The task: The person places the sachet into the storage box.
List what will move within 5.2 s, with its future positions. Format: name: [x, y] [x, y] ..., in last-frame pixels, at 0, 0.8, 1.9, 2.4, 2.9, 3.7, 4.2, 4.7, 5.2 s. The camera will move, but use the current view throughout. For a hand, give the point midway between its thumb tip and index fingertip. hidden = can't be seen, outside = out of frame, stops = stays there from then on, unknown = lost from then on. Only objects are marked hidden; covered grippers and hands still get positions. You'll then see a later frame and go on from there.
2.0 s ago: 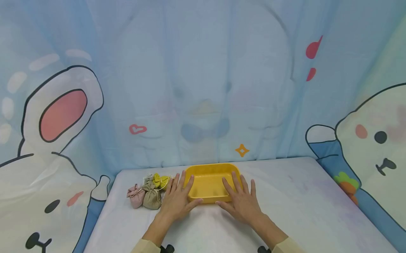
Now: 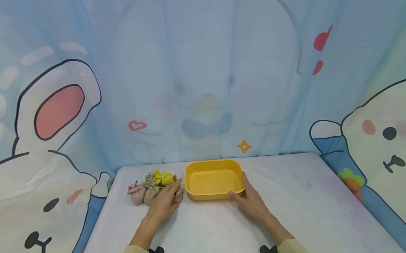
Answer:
pink drawstring sachet: [179, 195] [177, 183] [215, 172] [224, 173] [230, 174] stops
left hand: [192, 188] [192, 176] [229, 167] [237, 167] [241, 169] [246, 169] [243, 164] [223, 159] [205, 158]

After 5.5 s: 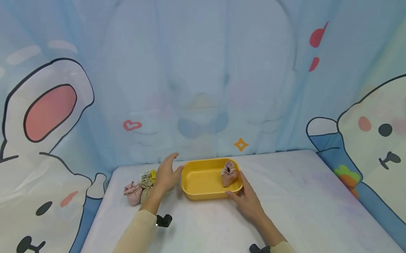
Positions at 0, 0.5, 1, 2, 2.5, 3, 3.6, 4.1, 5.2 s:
yellow drawstring sachet: [154, 175] [154, 175] [154, 175] [169, 177] [171, 174] [172, 171] [184, 163] [197, 164] [215, 177]
left hand: [193, 158] [184, 161] [178, 171] [178, 173] [182, 169] [181, 165] [192, 159] [205, 160] [224, 173]

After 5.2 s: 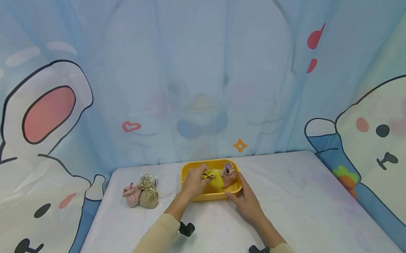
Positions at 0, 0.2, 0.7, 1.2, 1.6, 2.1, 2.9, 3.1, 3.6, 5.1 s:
yellow drawstring sachet: [214, 179] [217, 182] [222, 183] [225, 184] stops
left hand: [223, 174] [226, 176] [231, 180] [233, 179] [234, 178] [233, 174] [212, 165] [208, 165] [192, 165] [163, 170]

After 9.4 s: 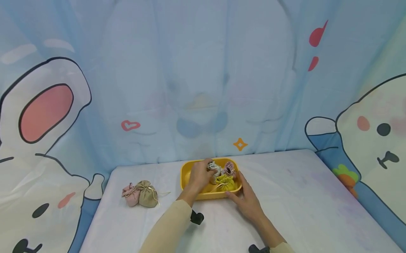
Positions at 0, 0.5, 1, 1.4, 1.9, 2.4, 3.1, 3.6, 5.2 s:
left hand: [226, 164] [228, 163] [229, 161] [227, 160] [214, 159] [198, 161] [180, 163] [167, 175] [165, 186]

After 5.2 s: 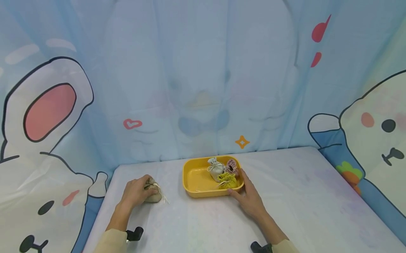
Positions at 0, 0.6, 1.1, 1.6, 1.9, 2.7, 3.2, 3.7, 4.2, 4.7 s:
khaki drawstring sachet: [153, 193] [155, 185] [157, 180] [168, 174] [175, 170] [194, 173] [197, 174] [201, 177] [207, 179] [211, 180]
left hand: [168, 184] [168, 176] [170, 172] [181, 166] [187, 163] [205, 166] [208, 167] [213, 169] [218, 171] [223, 173]

